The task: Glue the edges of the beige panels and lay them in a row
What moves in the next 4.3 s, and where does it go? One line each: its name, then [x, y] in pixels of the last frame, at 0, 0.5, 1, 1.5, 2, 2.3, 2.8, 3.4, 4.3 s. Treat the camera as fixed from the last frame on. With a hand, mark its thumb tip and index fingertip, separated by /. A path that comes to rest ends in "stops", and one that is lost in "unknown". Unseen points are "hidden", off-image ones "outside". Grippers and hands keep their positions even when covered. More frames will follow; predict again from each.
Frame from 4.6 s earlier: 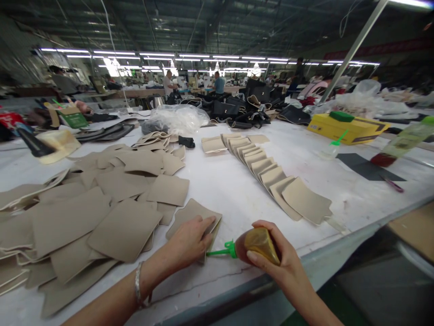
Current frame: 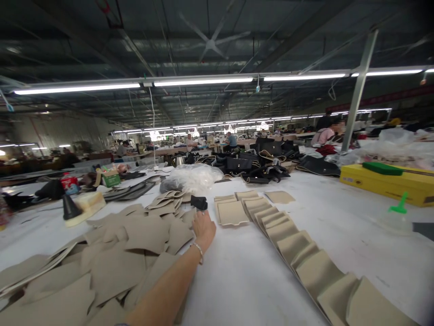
beige leather panel: hidden [187, 196] outside outside outside outside outside outside outside
left hand: [217, 221]/[213, 218] [190, 210]/[191, 212] outside outside outside outside outside outside outside

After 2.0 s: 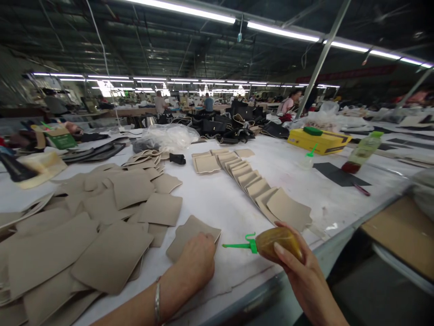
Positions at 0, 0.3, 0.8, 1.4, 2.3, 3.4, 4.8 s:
amber glue bottle with green nozzle: [277, 245] [262, 240] [254, 240] [259, 234] [254, 257] [254, 256] [261, 250]
left hand: [205, 257]/[211, 251] [200, 251]/[217, 231] [202, 252]/[217, 236] [205, 254]/[216, 239] stops
right hand: [275, 240]/[278, 223] [256, 242]/[265, 220] [245, 242]/[252, 219] [250, 238]/[258, 219] [248, 257]/[253, 235] [250, 261]/[255, 238] [257, 245]/[264, 232]

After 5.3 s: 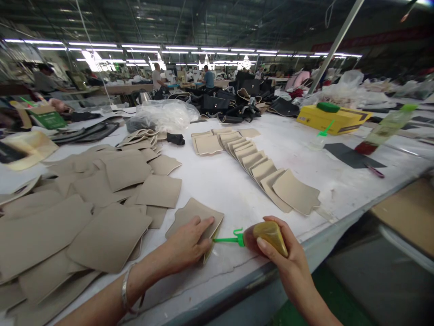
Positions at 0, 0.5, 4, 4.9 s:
amber glue bottle with green nozzle: [264, 240] [257, 253] hidden [281, 224]
beige leather panel: [195, 225] [195, 226] [214, 155] [214, 155]
beige leather panel: [165, 165] [165, 165] [191, 227] [186, 226]
left hand: [208, 238]/[214, 220] [208, 239]/[214, 219] [170, 227]/[177, 210] [195, 246]/[200, 232]
right hand: [260, 233]/[267, 218] [254, 251]/[259, 230] unknown

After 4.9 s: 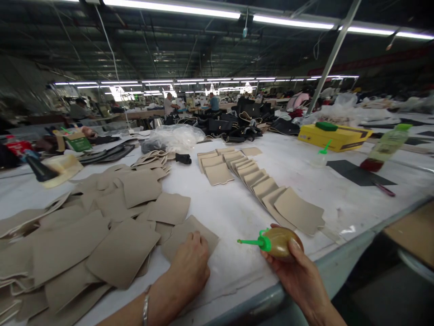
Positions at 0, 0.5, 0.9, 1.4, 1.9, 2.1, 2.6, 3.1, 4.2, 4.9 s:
amber glue bottle with green nozzle: [281, 243] [271, 242] [256, 238] [252, 239] [253, 236] [251, 250] [252, 254] [250, 266] [256, 242] [256, 240]
beige leather panel: [191, 242] [187, 245] [188, 248] stops
left hand: [199, 263]/[204, 250] [204, 244]/[208, 246] [206, 244]/[213, 243] [206, 248]/[217, 244] [206, 250]/[218, 244] [207, 250]/[217, 244] [208, 252]/[215, 241] [208, 252]/[215, 238] [207, 248]/[216, 239] [208, 249]/[217, 240]
right hand: [288, 238]/[278, 227] [272, 240]/[272, 223] [247, 240]/[256, 218] [242, 242]/[250, 220] [244, 241]/[252, 221] [244, 249]/[250, 228] [246, 259]/[251, 236] [245, 268]/[249, 243] [251, 249]/[257, 228] [250, 242]/[258, 224]

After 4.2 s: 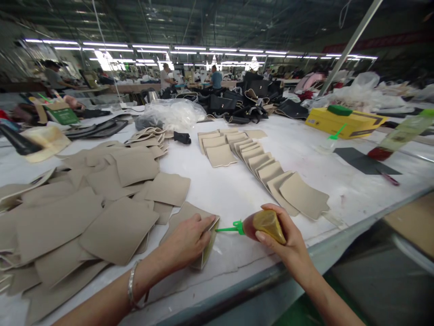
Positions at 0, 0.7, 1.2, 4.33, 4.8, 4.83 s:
amber glue bottle with green nozzle: [263, 226] [263, 223] [260, 241] hidden hidden hidden
beige leather panel: [191, 231] [191, 231] [192, 232] [223, 155] stops
left hand: [209, 230]/[218, 221] [210, 230]/[219, 222] [209, 232]/[218, 221] [226, 158]/[228, 151] [222, 164]/[220, 157] [216, 164]/[213, 159]
right hand: [258, 233]/[264, 211] [257, 226]/[266, 208] [255, 240]/[262, 220] unknown

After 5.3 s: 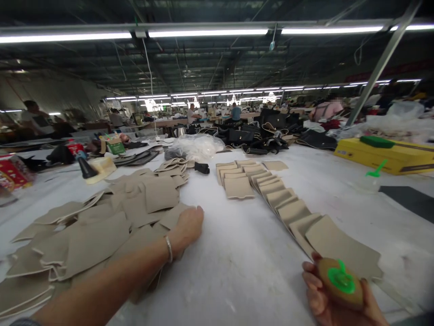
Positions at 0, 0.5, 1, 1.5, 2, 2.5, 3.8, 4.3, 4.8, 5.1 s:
amber glue bottle with green nozzle: [340, 283] [342, 286] [339, 288] [320, 282] [292, 275] [276, 273] [280, 287] [279, 308] [282, 307] [278, 310]
beige leather panel: [177, 218] [206, 253] [212, 262] [207, 257] [208, 262] stops
left hand: [196, 222]/[201, 209] [188, 241]/[194, 227] [215, 299]/[221, 285] [216, 271]/[226, 265] [228, 263]/[236, 256] [227, 267]/[235, 258] [224, 277]/[232, 267] stops
right hand: [357, 281]/[320, 260] [360, 280]/[320, 260] [361, 281]/[322, 261] [334, 278]/[319, 262] [282, 278]/[293, 249] [263, 272]/[271, 247] [270, 292]/[277, 264] [273, 308]/[278, 275] stops

